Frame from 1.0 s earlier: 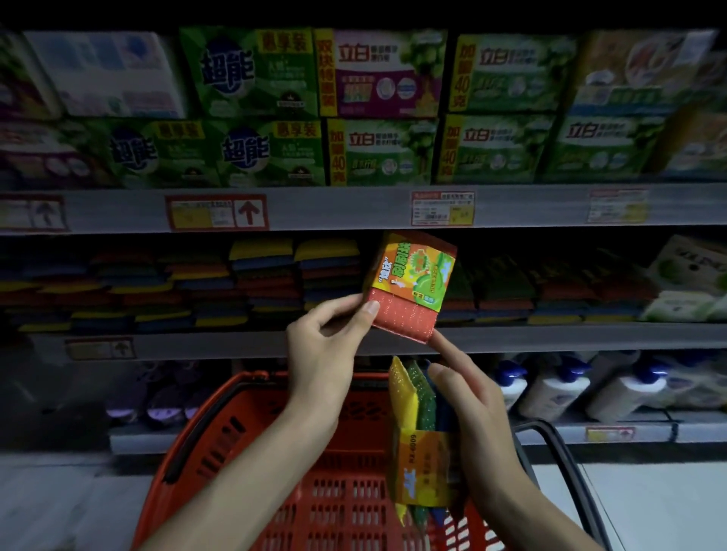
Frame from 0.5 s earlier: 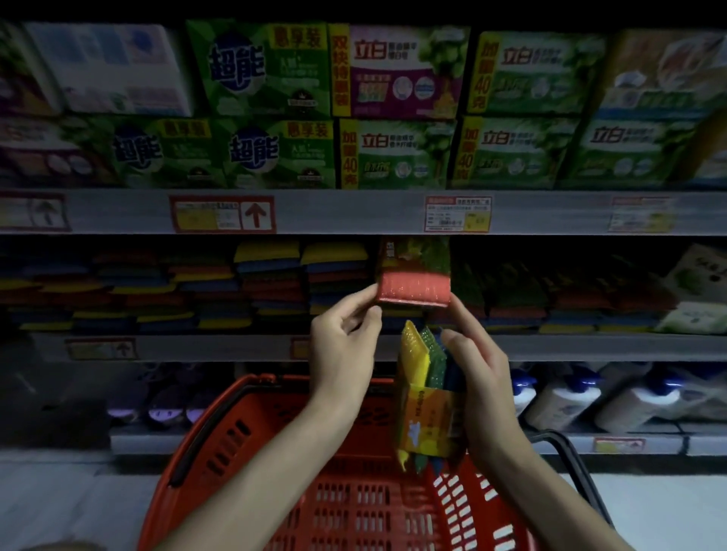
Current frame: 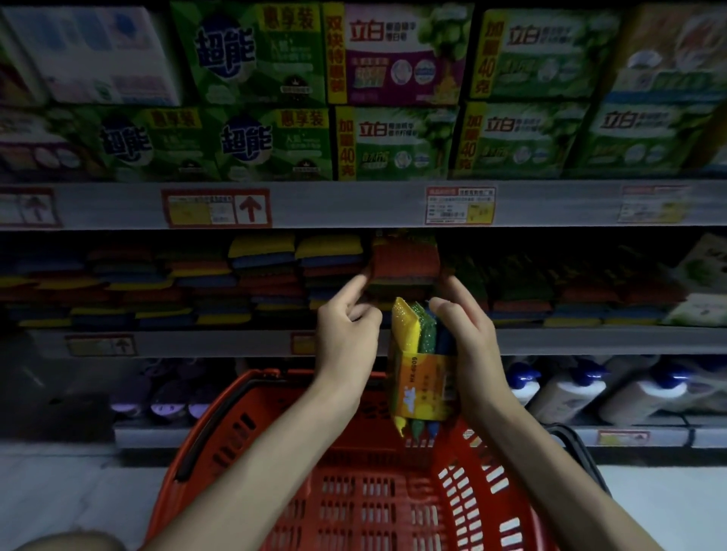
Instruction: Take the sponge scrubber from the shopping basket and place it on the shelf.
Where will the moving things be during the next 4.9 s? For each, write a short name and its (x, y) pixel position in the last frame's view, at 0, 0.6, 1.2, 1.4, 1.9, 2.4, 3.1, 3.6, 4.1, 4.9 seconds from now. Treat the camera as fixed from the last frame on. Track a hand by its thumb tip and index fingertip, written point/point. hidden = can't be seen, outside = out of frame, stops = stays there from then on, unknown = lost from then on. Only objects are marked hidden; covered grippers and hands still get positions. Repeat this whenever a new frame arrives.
multicolor sponge scrubber pack: (423, 369) (424, 365) (426, 371) (426, 373) (440, 387) (423, 365) (415, 363) (450, 327) (505, 302) (501, 278)
left hand: (370, 309)/(358, 270) (375, 299)/(358, 268) (367, 300)/(360, 270) (366, 300)/(361, 269) (463, 389)/(423, 318) (423, 366)/(408, 319) (423, 357)/(383, 303) (435, 370)/(399, 337) (498, 353)/(459, 306) (473, 316)/(464, 303)
right hand: (426, 301)/(430, 266) (429, 299)/(441, 268) (434, 304)/(441, 278) (434, 303)/(437, 276) (471, 298)/(429, 306) (453, 359)/(428, 318) (428, 408)/(427, 318) (469, 382)/(475, 373) (515, 365)/(513, 356) (519, 325)/(530, 311)

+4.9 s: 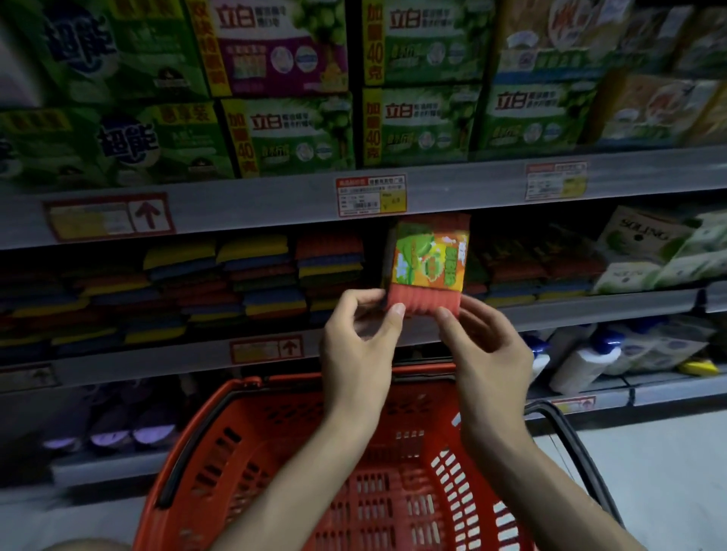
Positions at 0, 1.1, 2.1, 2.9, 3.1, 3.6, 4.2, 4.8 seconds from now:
multicolor sponge scrubber pack: (427, 265) (397, 258) stops
left hand: (399, 305)/(390, 293) (373, 290)/(351, 255) (366, 314)/(370, 287) (273, 458)/(253, 395) (247, 500)/(239, 424) (214, 433)/(207, 368) (212, 415)/(204, 358) (166, 427)/(150, 371)
right hand: (442, 310)/(453, 295) (406, 298)/(437, 251) (422, 302)/(442, 257) (383, 425)/(397, 364) (380, 452)/(386, 379) (272, 394)/(262, 326) (267, 387)/(261, 322) (218, 380)/(194, 320)

